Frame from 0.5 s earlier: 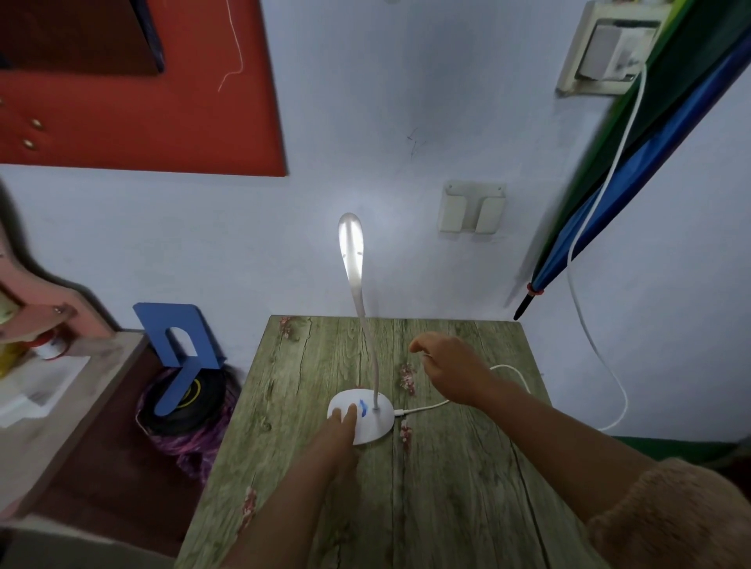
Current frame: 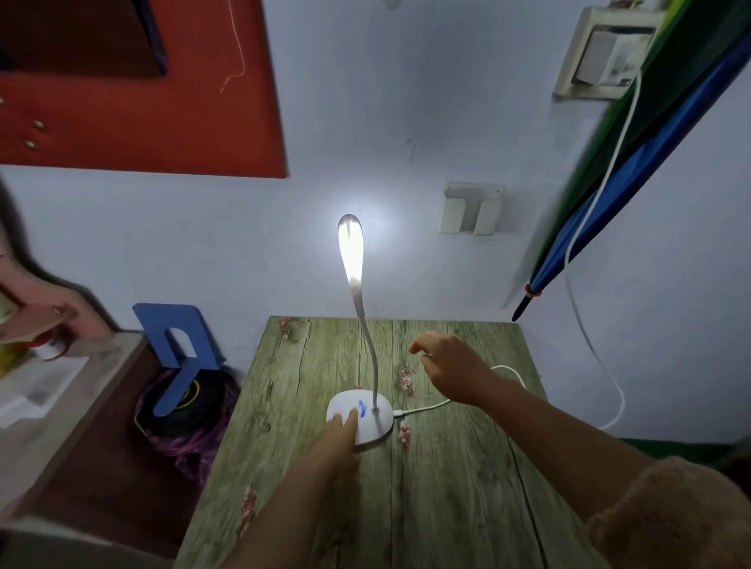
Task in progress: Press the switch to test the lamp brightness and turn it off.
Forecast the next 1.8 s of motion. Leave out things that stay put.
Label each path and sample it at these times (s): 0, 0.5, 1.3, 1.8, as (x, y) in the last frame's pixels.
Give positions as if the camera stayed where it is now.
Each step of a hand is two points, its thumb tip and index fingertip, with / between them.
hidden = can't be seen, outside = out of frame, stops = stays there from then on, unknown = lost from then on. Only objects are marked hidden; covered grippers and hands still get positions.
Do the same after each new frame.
right hand: (429, 355)/(413, 352) (428, 359)/(411, 356) (429, 361)/(416, 364) (432, 362)/(420, 366)

